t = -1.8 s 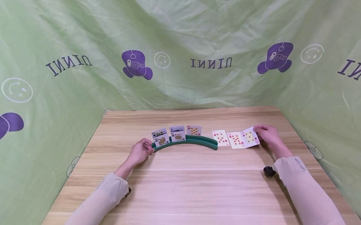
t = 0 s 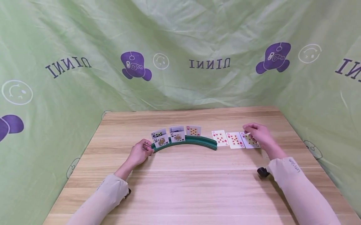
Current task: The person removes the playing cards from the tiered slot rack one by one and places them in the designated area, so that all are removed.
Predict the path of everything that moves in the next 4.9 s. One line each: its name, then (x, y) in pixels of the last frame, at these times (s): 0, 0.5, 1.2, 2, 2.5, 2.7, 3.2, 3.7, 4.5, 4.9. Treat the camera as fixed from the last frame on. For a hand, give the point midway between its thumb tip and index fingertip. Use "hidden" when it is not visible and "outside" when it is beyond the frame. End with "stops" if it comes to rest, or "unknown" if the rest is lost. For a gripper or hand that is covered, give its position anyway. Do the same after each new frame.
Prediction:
right hand: (245, 127) (238, 127) (226, 129) (216, 129) (210, 128) (208, 128) (204, 129) (201, 129) (203, 127) (206, 125)

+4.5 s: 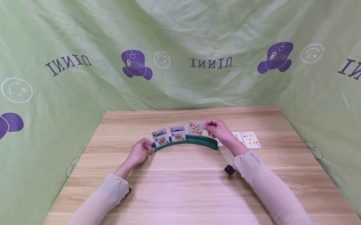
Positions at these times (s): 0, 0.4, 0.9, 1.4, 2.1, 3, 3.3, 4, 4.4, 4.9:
eight of hearts playing card: (196, 129) (198, 129) (205, 130) (213, 129) (222, 129) (234, 129) (237, 129) (246, 130) (251, 131) (256, 133)
right hand: (204, 127) (207, 125) (213, 123) (220, 122) (229, 122) (240, 122) (243, 122) (253, 123) (258, 124) (262, 125)

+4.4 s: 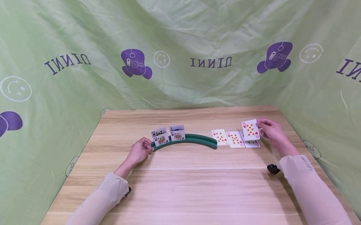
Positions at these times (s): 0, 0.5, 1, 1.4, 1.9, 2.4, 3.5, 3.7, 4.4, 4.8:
eight of hearts playing card: (250, 130) (255, 132) (261, 134) (264, 135) (265, 136) (266, 139) stops
right hand: (257, 123) (261, 124) (268, 126) (271, 126) (272, 127) (271, 128) (249, 127) (245, 127) (234, 128) (228, 128)

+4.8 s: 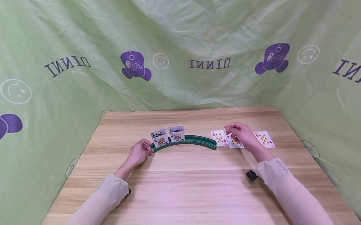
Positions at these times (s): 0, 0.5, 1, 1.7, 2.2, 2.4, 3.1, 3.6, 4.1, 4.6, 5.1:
king of spades playing card: (177, 137) (177, 137) (177, 137) (177, 137) (177, 137) (177, 137) (177, 137) (177, 137) (178, 137) (181, 137) (186, 140)
right hand: (227, 128) (219, 130) (211, 130) (202, 131) (195, 131) (193, 132) (188, 133) (185, 134) (184, 134) (186, 132) (190, 132)

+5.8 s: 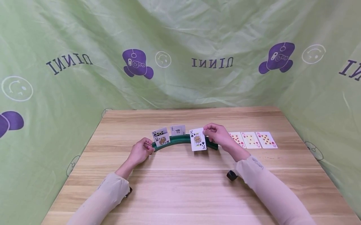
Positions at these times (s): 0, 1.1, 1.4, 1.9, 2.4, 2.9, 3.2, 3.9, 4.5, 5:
king of spades playing card: (198, 139) (212, 142) (216, 144) (224, 147) (228, 150) (227, 155) (227, 156) stops
right hand: (204, 132) (219, 135) (223, 136) (232, 139) (235, 142) (234, 147) (235, 147) (231, 144) (223, 141) (214, 137)

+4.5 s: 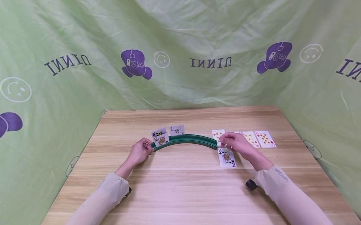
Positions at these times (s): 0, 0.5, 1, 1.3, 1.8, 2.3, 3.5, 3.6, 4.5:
joker playing card: (177, 131) (177, 131) (177, 131) (177, 131) (177, 131) (177, 131) (178, 130) (179, 130) (186, 131)
right hand: (222, 141) (213, 137) (205, 133) (200, 132) (193, 129) (188, 127) (185, 127) (185, 126) (193, 124)

